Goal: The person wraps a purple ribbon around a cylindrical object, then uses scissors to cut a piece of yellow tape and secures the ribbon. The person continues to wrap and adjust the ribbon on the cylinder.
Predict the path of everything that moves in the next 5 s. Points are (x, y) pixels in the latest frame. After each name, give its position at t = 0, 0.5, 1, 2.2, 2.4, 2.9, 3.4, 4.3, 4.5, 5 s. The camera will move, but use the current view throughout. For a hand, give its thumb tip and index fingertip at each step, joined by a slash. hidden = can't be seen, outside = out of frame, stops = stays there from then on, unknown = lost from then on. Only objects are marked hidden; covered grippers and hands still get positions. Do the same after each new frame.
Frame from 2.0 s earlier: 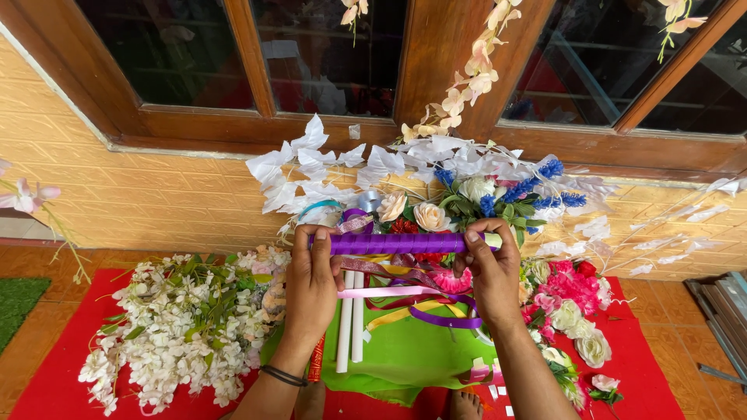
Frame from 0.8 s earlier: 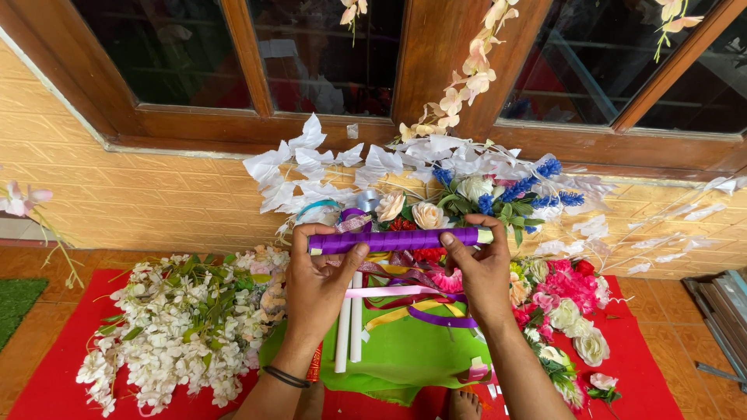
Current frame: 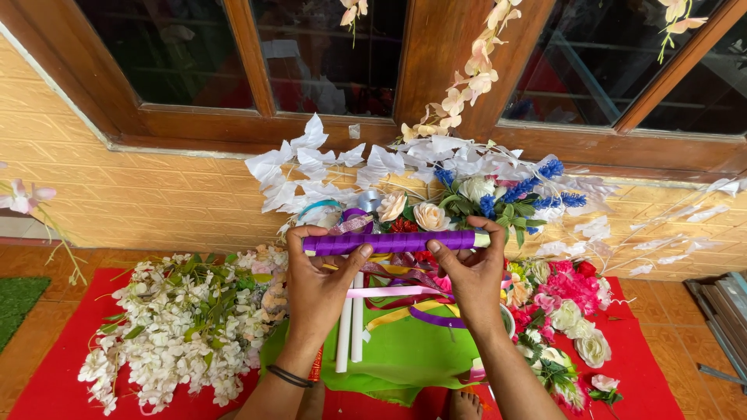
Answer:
purple ribbon-wrapped cylinder: (396, 241) (399, 241) (400, 242) (372, 254) (369, 252) (373, 248) (374, 246) (384, 248) (387, 248) (379, 248)
left hand: (368, 250)/(326, 234) (342, 238)/(332, 228) (355, 244)/(337, 230) (375, 259)/(364, 219) (369, 257)/(357, 217) (379, 266)/(358, 214) (381, 269)/(362, 214) (382, 272)/(369, 218) (388, 276)/(371, 218) (375, 258)/(381, 232)
right hand: (433, 248)/(472, 226) (467, 228)/(466, 223) (465, 229)/(467, 224) (386, 277)/(374, 282) (387, 282)/(370, 277) (388, 280)/(373, 277) (394, 277)/(374, 271) (404, 267)/(378, 264) (400, 268)/(383, 285) (393, 273)/(374, 274)

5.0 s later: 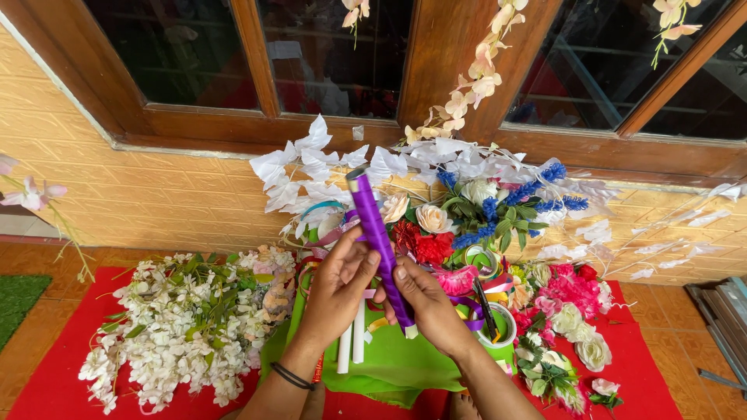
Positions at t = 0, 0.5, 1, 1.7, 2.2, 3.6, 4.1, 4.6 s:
purple ribbon-wrapped cylinder: (382, 249) (376, 258) (377, 265) (392, 289) (391, 289) (402, 305) stops
right hand: (396, 274)/(376, 275) (386, 281)/(379, 289) (372, 294)/(378, 288) (390, 276)/(388, 288) (391, 274)/(387, 282) (390, 272)/(378, 275) (395, 269)/(386, 282) (402, 266)/(383, 272)

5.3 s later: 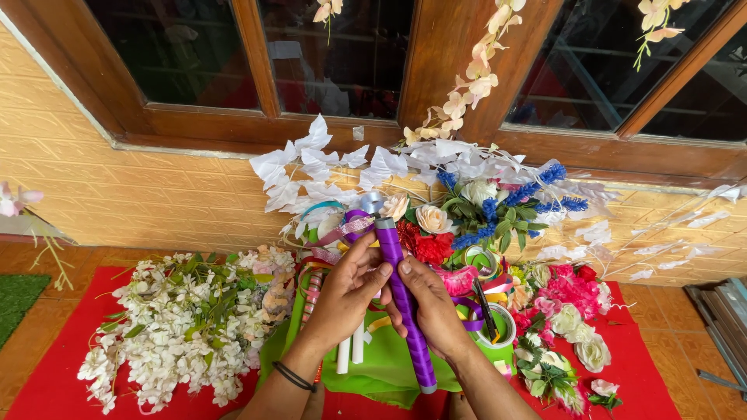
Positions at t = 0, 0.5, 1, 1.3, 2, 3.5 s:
purple ribbon-wrapped cylinder: (406, 307) (397, 301) (396, 300) (394, 302) (390, 308) (388, 308)
left hand: (389, 268)/(391, 236) (380, 260)/(388, 237) (383, 261)/(382, 224) (371, 254)/(374, 234) (374, 256)/(378, 224) (374, 254)/(380, 228)
right hand: (400, 266)/(384, 276) (391, 273)/(378, 280) (382, 279)/(378, 277) (388, 277)/(378, 281) (378, 284)/(380, 277) (373, 288)/(380, 285)

